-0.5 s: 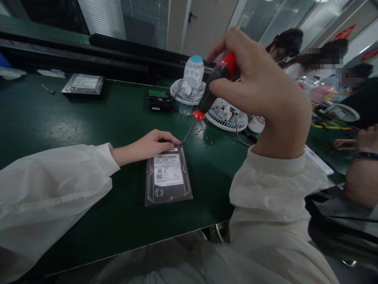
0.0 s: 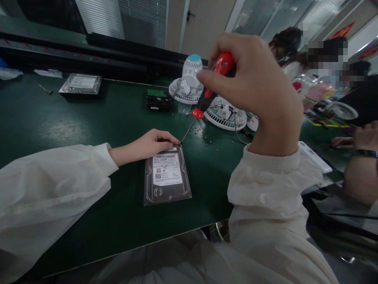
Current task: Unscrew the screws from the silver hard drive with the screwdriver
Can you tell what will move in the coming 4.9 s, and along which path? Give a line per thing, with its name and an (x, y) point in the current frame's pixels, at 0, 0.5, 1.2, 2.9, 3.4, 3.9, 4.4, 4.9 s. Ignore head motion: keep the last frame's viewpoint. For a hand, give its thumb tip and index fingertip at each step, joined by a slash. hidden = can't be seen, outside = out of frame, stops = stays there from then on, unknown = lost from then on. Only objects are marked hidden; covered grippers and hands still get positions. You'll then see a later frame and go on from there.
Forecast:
right hand: (203, 75)/(208, 76) (203, 76)/(206, 74) (201, 74)/(207, 74) (202, 74)/(208, 75) (196, 70)/(203, 75) (202, 81)/(196, 76) (199, 67)/(196, 69) (202, 74)/(198, 82)

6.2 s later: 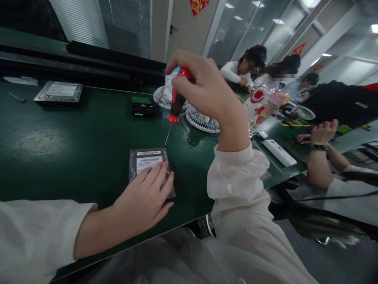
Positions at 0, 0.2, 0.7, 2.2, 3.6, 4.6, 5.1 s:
right hand: (173, 78)/(169, 88) (176, 82)/(168, 84) (173, 77)/(172, 83) (180, 87)/(177, 87) (181, 88)/(176, 72) (178, 89)/(172, 78) (171, 87)/(166, 77)

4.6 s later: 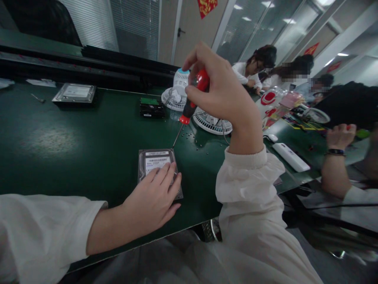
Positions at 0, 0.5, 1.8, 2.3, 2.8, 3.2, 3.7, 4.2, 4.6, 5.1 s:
right hand: (191, 91)/(185, 80) (184, 89)/(180, 79) (182, 85)/(172, 82) (182, 88)/(177, 79) (186, 86)/(177, 76) (183, 86)/(176, 81) (185, 95)/(174, 85) (179, 86)/(176, 84) (180, 91)/(176, 80) (178, 92)/(174, 77)

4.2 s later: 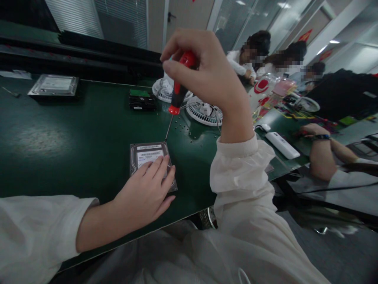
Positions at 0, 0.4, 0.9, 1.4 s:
right hand: (166, 71)/(163, 70) (167, 77)/(162, 65) (164, 77)/(160, 61) (172, 80)/(165, 60)

